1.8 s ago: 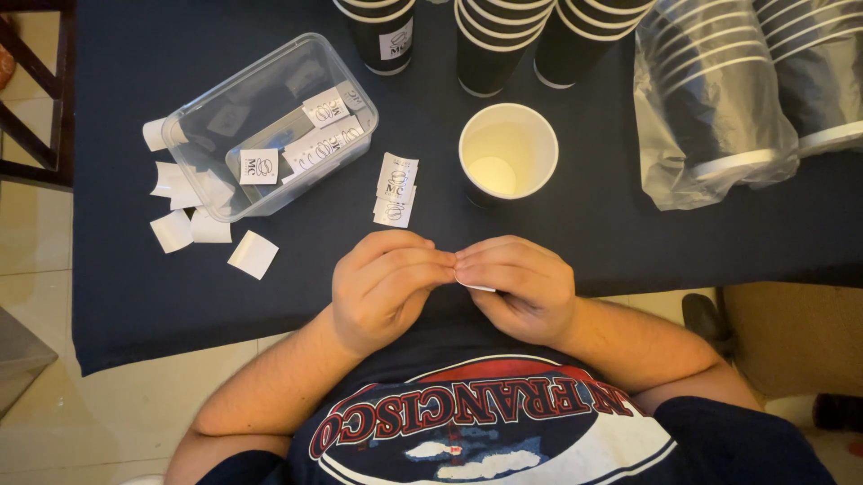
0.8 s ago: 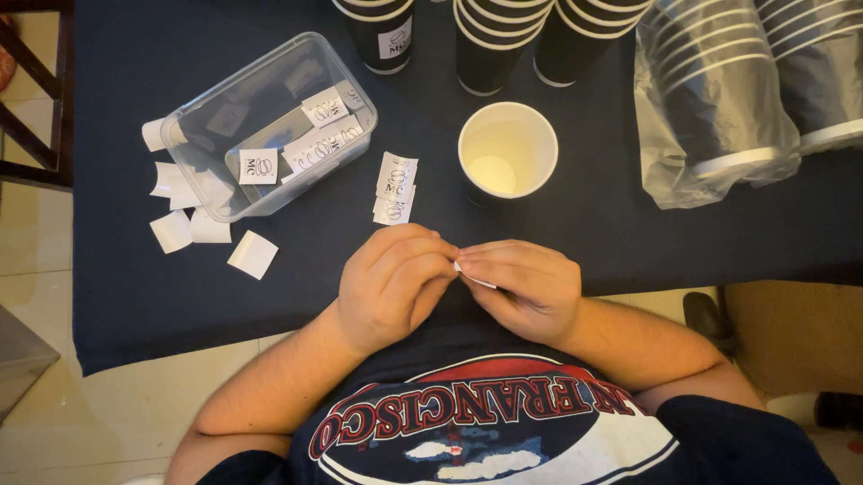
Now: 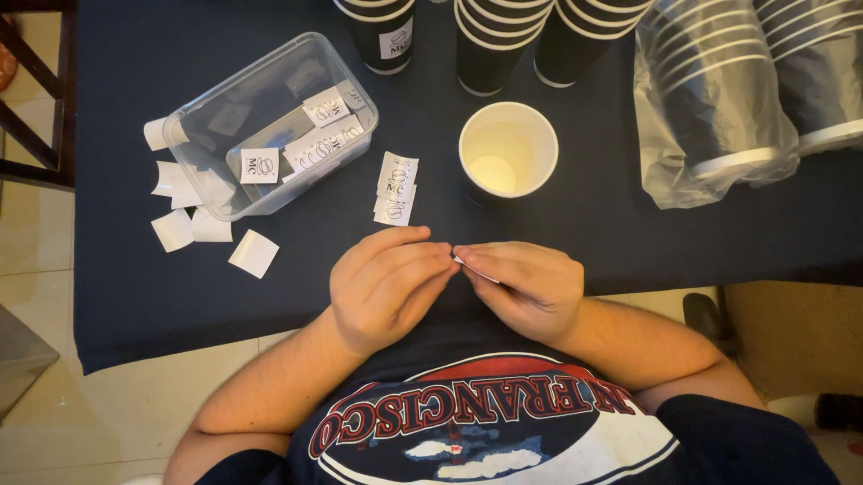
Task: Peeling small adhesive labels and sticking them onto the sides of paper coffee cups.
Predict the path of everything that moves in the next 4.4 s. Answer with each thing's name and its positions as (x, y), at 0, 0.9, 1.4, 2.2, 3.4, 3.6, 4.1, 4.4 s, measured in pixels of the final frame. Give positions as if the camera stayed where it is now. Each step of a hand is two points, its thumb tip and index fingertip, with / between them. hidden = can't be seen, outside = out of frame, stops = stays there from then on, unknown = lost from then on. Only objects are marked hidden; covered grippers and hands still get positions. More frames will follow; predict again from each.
white MC logo sticker: (477, 272) (471, 280) (473, 297) (458, 302) (468, 312) (473, 288) (586, 221) (583, 222)
white sticker backing paper: hidden hidden hidden hidden hidden (457, 281) (400, 181) hidden
left hand: (450, 255)/(448, 258) (457, 263)/(443, 264) (456, 268)/(452, 273) (458, 275)/(458, 273) (467, 293)/(464, 279) (441, 278)/(434, 276) (381, 197)/(393, 173) (519, 228)/(458, 101)
right hand: (469, 269)/(465, 262) (463, 280)/(458, 274) (514, 284)/(467, 273) (460, 282)/(462, 274) (463, 291)/(465, 289) (488, 284)/(488, 283) (587, 226)/(622, 222) (607, 228)/(604, 225)

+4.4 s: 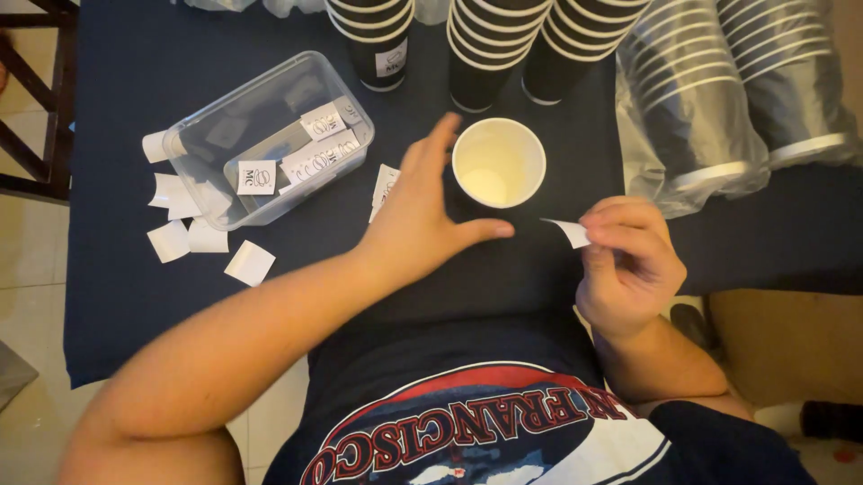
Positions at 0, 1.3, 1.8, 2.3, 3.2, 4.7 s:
white MC logo sticker: (570, 232) (515, 206) (509, 208) (511, 204) (510, 225) (517, 224)
single black paper cup: (498, 168) (493, 169) (491, 165) (492, 159) (505, 174) (501, 187)
left hand: (510, 238)/(452, 118) (494, 217)/(471, 139) (492, 212)/(462, 136) (493, 218)/(458, 135) (499, 235)/(467, 143) (496, 238)/(472, 161)
right hand: (593, 238)/(590, 235) (515, 211)/(536, 202) (509, 209)/(529, 200) (506, 209)/(529, 199) (527, 206)/(535, 208) (499, 245)/(551, 223)

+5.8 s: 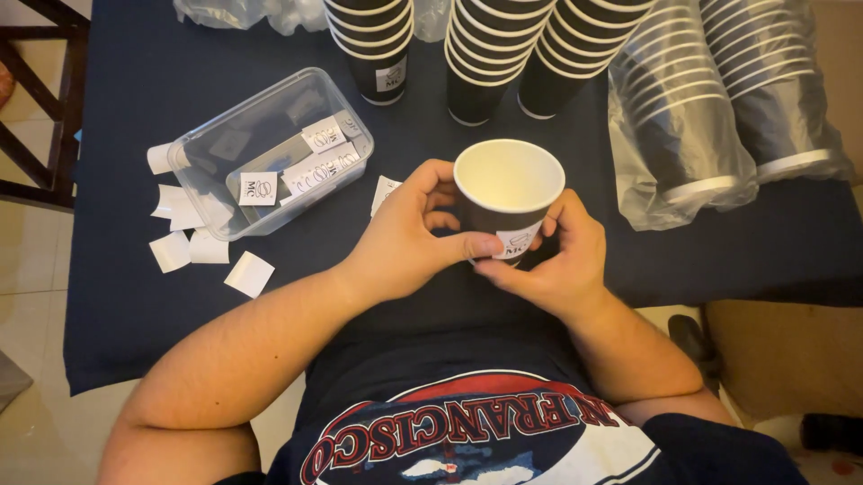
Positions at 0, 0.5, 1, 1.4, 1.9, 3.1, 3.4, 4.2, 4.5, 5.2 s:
stack of black paper cups: (480, 84) (480, 84) (480, 84) (480, 84) (480, 84) (456, 87) (422, 174) (452, 204) (452, 195) (469, 176)
stack of black paper cups: (502, 20) (502, 20) (502, 20) (502, 20) (502, 20) (474, 21) (466, 100) (461, 41) (460, 24) (472, 31)
right hand: (481, 264)/(548, 239) (476, 243)/(518, 238) (476, 243)/(510, 245) (475, 243)/(507, 243) (474, 240)/(504, 244) (461, 92)/outside (448, 161)/outside unknown

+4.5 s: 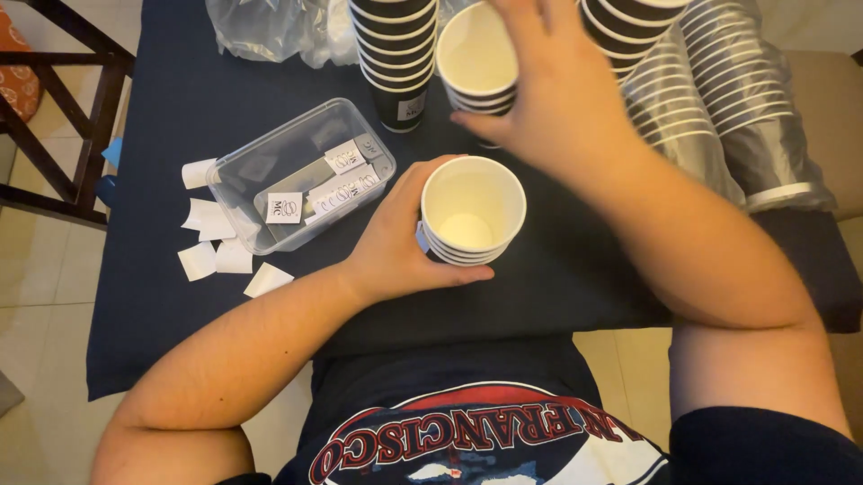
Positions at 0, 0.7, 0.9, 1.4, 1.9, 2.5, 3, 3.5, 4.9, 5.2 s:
white sticker backing paper: (416, 245) (416, 245) (416, 245) (416, 245) (416, 245) (416, 246) (284, 277) (275, 283) stops
stack of black paper cups: (469, 216) (484, 199) (491, 192) (516, 151) stops
stack of black paper cups: (480, 67) (493, 81) stops
white MC logo sticker: hidden hidden hidden hidden hidden hidden (399, 244) (394, 234) (485, 295) (487, 304)
left hand: (486, 275)/(462, 162) (498, 266)/(460, 154) (499, 250)/(457, 142) (312, 203)/(358, 186) (320, 182)/(325, 173) (390, 259)/(398, 257) (297, 313)/(282, 284) (398, 258)/(395, 243) (469, 286)/(468, 287) (469, 296)/(469, 296)
right hand: (463, 123)/outside (509, 137)/(510, 75) (482, 250)/(495, 126) (501, 183)/(551, 84) (508, 192)/(549, 112) (510, 274)/(520, 225) (512, 291)/(512, 257) (489, 307)/(485, 274) (477, 296)/(471, 291) (477, 309)/(470, 304)

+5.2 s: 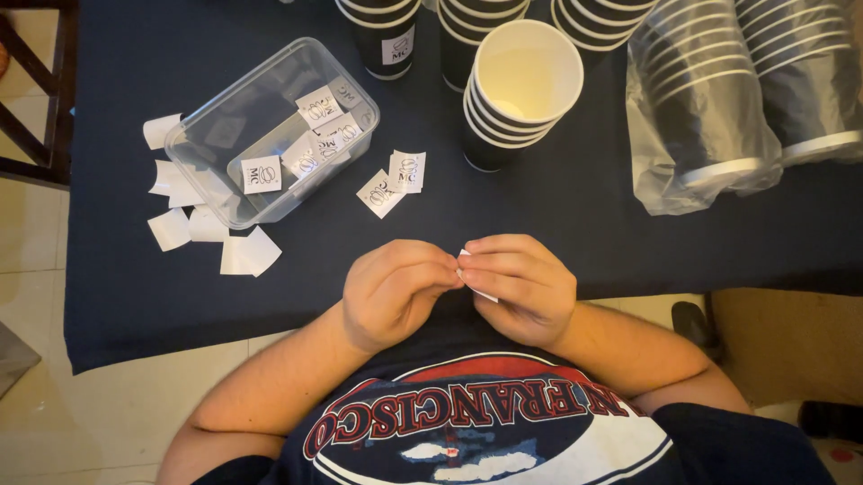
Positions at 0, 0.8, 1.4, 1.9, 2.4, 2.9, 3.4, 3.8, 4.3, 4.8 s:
stack of black paper cups: (516, 96) (516, 96) (516, 96) (516, 96) (516, 96) (516, 96) (516, 96) (516, 96) (516, 96) (523, 136)
white MC logo sticker: (477, 279) (472, 280) (476, 282) (473, 284) (469, 302) (469, 308) (494, 259) (536, 211) (554, 208) (587, 195)
white sticker backing paper: hidden hidden hidden hidden hidden hidden (463, 265) (405, 196) (390, 191) (374, 186)
left hand: (459, 269)/(459, 269) (461, 267)/(455, 269) (462, 261)/(459, 263) (461, 268)/(454, 269) (464, 284)/(458, 278) (467, 282)/(464, 278) (440, 269)/(436, 267) (391, 196)/(388, 186) (511, 191)/(459, 62) (503, 203)/(490, 100)
right hand: (469, 281)/(461, 277) (467, 286)/(458, 282) (469, 279)/(462, 278) (468, 288)/(461, 279) (467, 278)/(460, 264) (477, 280)/(467, 282) (509, 250)/(510, 251) (554, 208)/(558, 210) (562, 211)/(564, 211) (561, 205)/(590, 197)

